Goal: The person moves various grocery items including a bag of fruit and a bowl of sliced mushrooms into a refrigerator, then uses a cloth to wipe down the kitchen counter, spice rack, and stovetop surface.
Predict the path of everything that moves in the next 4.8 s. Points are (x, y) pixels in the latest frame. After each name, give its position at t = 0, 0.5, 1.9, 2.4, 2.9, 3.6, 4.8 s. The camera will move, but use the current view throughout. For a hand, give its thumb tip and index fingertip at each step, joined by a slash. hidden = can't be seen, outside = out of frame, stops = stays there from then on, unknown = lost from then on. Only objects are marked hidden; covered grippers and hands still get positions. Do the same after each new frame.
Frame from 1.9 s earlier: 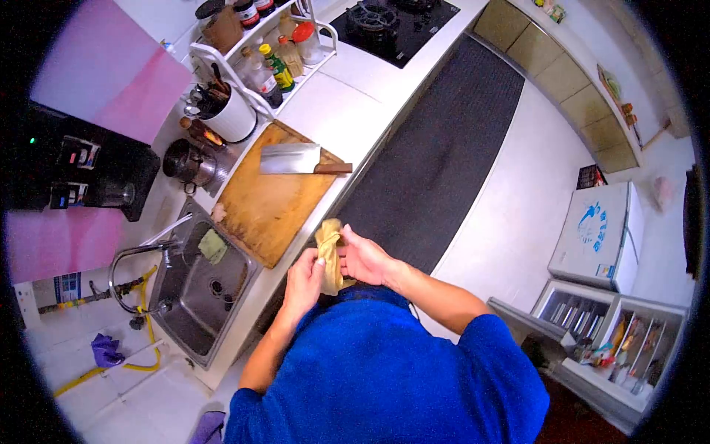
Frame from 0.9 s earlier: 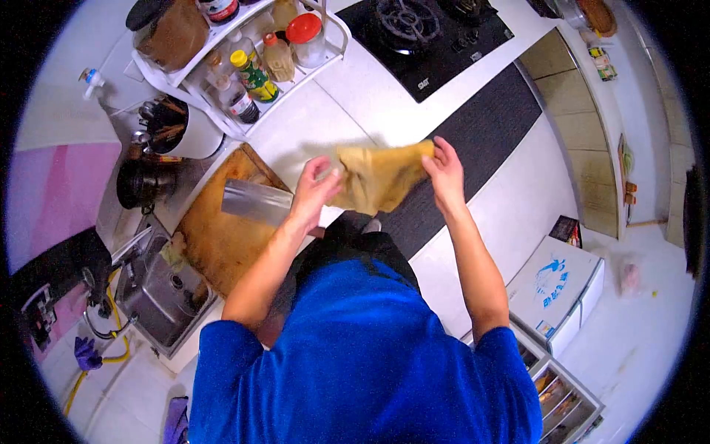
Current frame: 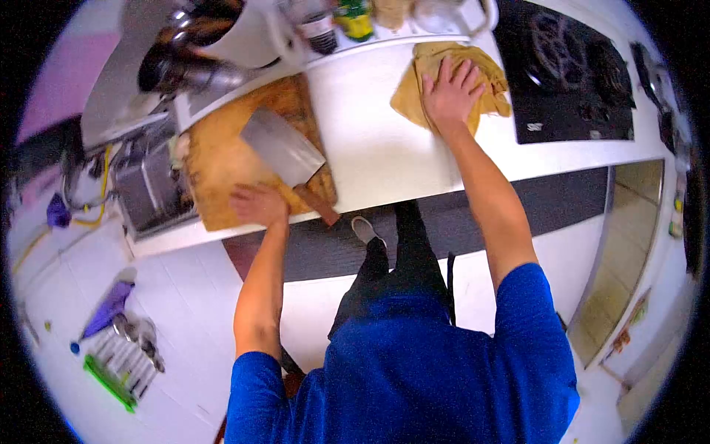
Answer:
yellow cleaning cloth: (449, 80) (380, 154) (465, 79) (450, 92) (469, 126) (479, 124) (517, 17)
cleaver with wooden handle: (288, 155) (283, 148) (235, 160) stops
white two-tier spice rack with bottles: (377, 22) (377, 22) (377, 22) (377, 22) (377, 22) (377, 22) outside
left hand: (256, 183)/(233, 188) (305, 199)/(274, 180) (329, 150)/(307, 129) (329, 151)/(305, 129) (329, 153)/(303, 129) (323, 162)/(322, 137) (287, 25)/(277, 22)
right hand: (427, 79)/(450, 60) (362, 177)/(369, 141) (450, 80)/(470, 58) (433, 94)/(448, 67) (468, 127)/(477, 106) (493, 127)/(493, 112) outside

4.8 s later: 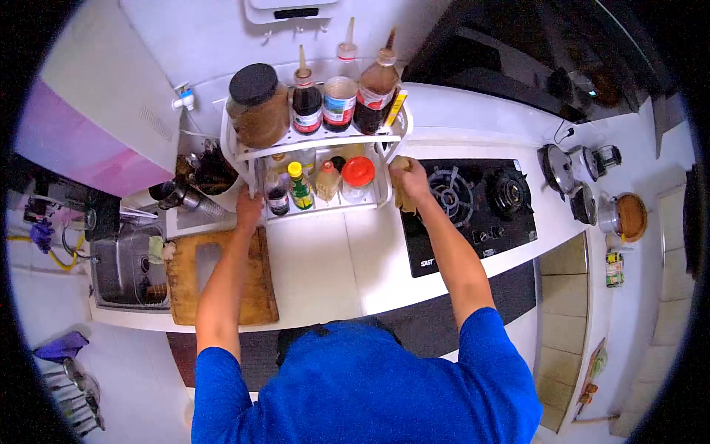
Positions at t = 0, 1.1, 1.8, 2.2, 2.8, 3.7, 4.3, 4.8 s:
yellow cleaning cloth: (402, 186) (384, 186) (385, 193) (385, 196) (404, 197) (432, 200) (444, 153) (424, 98)
white two-tier spice rack with bottles: (318, 144) (315, 154) (315, 150) (316, 150) (327, 147) (340, 138) stops
left hand: (261, 192)/(255, 186) (261, 192)/(255, 190) (260, 198)/(259, 195) (262, 199)/(263, 199) (260, 213)/(261, 213) (259, 253)/(241, 253) (420, 235)/(413, 231) (419, 191)/(405, 176)
right hand: (394, 168)/(399, 164) (381, 169)/(383, 160) (382, 170)/(385, 160) (385, 179)/(387, 172) (397, 194)/(404, 188) (433, 192)/(427, 184) (450, 139)/(438, 140) (430, 92)/(418, 86)

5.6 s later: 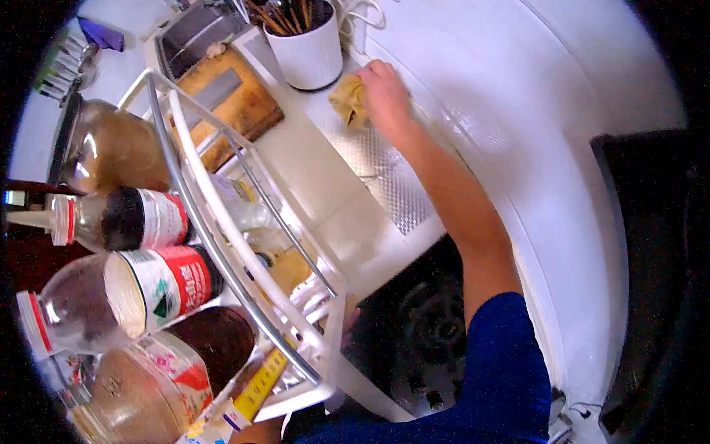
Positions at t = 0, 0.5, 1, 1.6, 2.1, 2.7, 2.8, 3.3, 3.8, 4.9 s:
yellow cleaning cloth: (349, 100) (391, 124) (355, 84) (424, 143) (425, 72) (450, 3) (485, 35) (504, 9) outside outside
right hand: (366, 90)/(362, 84) (403, 135)/(403, 123) (360, 88)/(359, 75) (438, 152)/(435, 134) (420, 85)/(415, 72) (452, 24)/outside (484, 54)/(483, 23) (513, 27)/outside outside (548, 18)/outside

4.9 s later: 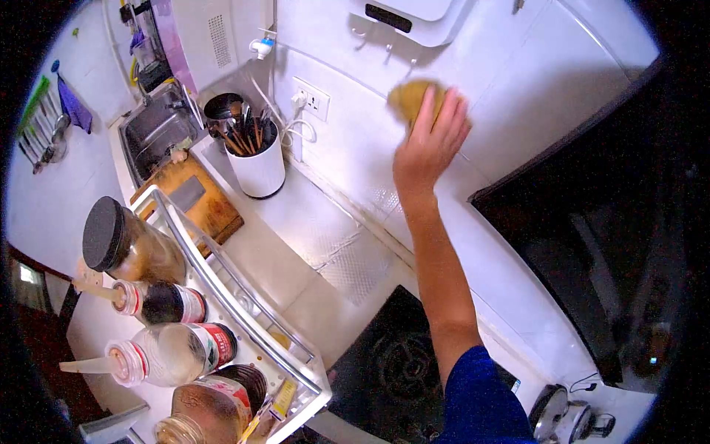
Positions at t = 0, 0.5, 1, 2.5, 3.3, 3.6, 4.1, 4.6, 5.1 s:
yellow cleaning cloth: (415, 102) (356, 202) (295, 231) (346, 231) (349, 226) (378, 252) (298, 182) (290, 264) (236, 289)
right hand: (422, 120)/(430, 93) (362, 205)/(360, 189) (299, 250)/(297, 237) (353, 243)/(355, 238) (366, 248)/(360, 233) (383, 263)/(383, 249) (288, 204)/(281, 189) (288, 277)/(278, 260) (240, 295)/(236, 280)

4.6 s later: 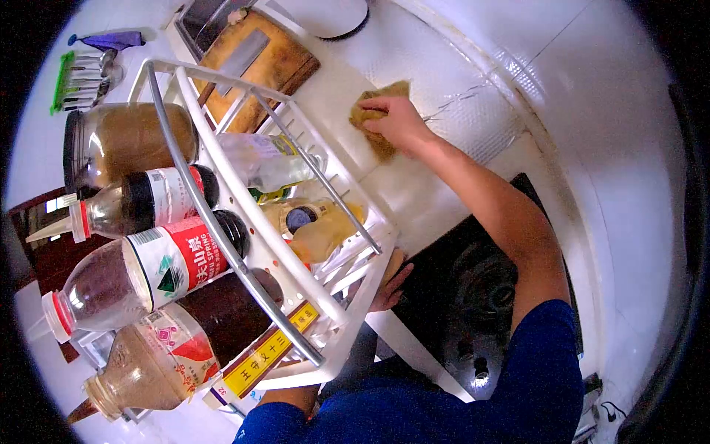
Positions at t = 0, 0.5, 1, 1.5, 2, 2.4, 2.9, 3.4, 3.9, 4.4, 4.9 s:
yellow cleaning cloth: (377, 113) (286, 147) (336, 196) (256, 111) (338, 131) (333, 72) (347, 91) (412, 150) (407, 118) (439, 126) (476, 106)
left hand: (398, 295)/(405, 264) (396, 295)/(406, 266) (396, 294)/(406, 266) (401, 295)/(409, 267) (398, 292)/(407, 265) (398, 297)/(405, 267) (368, 265)/(394, 257) (397, 292)/(406, 266) stops
right hand: (372, 131)/(360, 108) (291, 155)/(287, 135) (338, 215)/(327, 192) (263, 121)/(261, 104) (328, 105)/(328, 93) (335, 107)/(326, 98) (356, 123)/(339, 111) (429, 186)/(415, 177) (421, 129)/(416, 119) (446, 156)/(443, 143) (463, 153)/(463, 139)

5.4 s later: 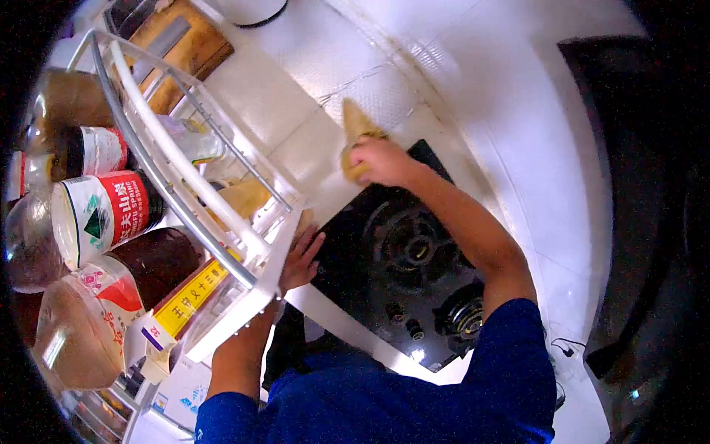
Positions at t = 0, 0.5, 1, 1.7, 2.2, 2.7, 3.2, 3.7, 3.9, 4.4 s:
yellow cleaning cloth: (357, 138) (378, 131) (343, 156) (472, 185) (349, 172) (314, 32) (365, 104) (288, 321) (278, 335) hidden
left hand: (314, 265)/(318, 235) (315, 265)/(320, 237) (315, 264)/(320, 235) (312, 261)/(321, 234) (315, 263)/(321, 235) (311, 265)/(316, 237) (311, 267)/(317, 241) (265, 320)/(266, 306) (221, 359)/(224, 348) (144, 338)/(145, 338)
right hand: (364, 178)/(358, 164) (377, 167)/(372, 154) (364, 156)/(357, 145) (480, 201)/(475, 185) (351, 182)/(342, 165) (324, 33)/(323, 21) (371, 113)/(371, 102) (290, 322)/(301, 306) (283, 335)/(290, 325) (276, 241)/(284, 227)

